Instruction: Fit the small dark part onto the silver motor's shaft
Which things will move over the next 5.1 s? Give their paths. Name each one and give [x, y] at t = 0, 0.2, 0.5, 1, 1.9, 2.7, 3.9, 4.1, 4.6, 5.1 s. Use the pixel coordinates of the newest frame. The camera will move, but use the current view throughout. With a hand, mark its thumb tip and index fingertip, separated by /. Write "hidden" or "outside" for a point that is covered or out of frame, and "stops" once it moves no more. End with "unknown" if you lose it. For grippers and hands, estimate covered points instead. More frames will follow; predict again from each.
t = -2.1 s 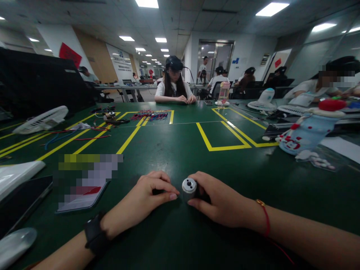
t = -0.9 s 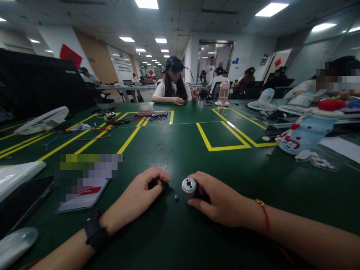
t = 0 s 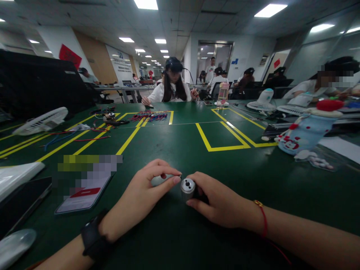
small dark metal gear: [181, 177] [186, 178] [188, 180] [189, 182] [188, 183] [188, 183] [185, 178] [177, 183] [177, 197] [175, 199]
left hand: [178, 177]/[182, 176] [182, 179]/[188, 178] [184, 180]/[192, 181] [183, 179]/[193, 183] [170, 177]/[185, 183] [161, 166]/[169, 174] [182, 177]/[188, 179] [175, 182]/[181, 183] [177, 197]/[181, 200] [164, 173]/[170, 172]

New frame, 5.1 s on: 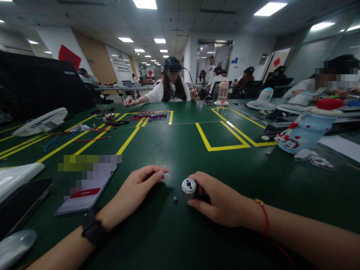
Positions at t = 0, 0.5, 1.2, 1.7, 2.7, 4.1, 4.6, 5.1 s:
small dark metal gear: [175, 199] [175, 199] [175, 199] [177, 179] [188, 183] [191, 184] [190, 182] [176, 186]
left hand: [164, 173]/[170, 172] [158, 168]/[163, 163] [175, 201]/[177, 196] [174, 180]/[177, 180] [185, 182]/[191, 183] [169, 173]/[174, 176] [187, 183]/[193, 184] [174, 186]/[180, 186]

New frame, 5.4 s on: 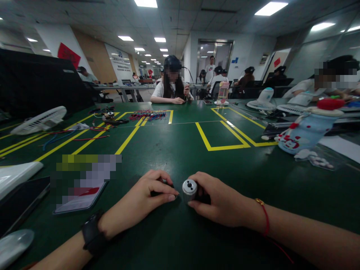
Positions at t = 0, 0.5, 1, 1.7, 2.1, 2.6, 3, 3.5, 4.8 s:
small dark metal gear: [177, 197] [175, 199] [175, 199] [176, 199] [181, 182] [189, 182] stops
left hand: [175, 197]/[181, 196] [166, 173]/[171, 173] [160, 173]/[168, 173] [174, 202]/[176, 197] [179, 184]/[183, 184] [184, 182]/[194, 181] [175, 177]/[182, 177] [166, 172]/[169, 171] [184, 183]/[191, 178]

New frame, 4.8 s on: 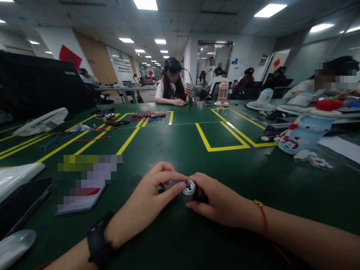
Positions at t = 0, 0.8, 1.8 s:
small dark metal gear: [188, 183] [178, 197] [176, 199]
left hand: [184, 183]/[191, 179] [176, 195]/[181, 197] [159, 171]/[164, 167]

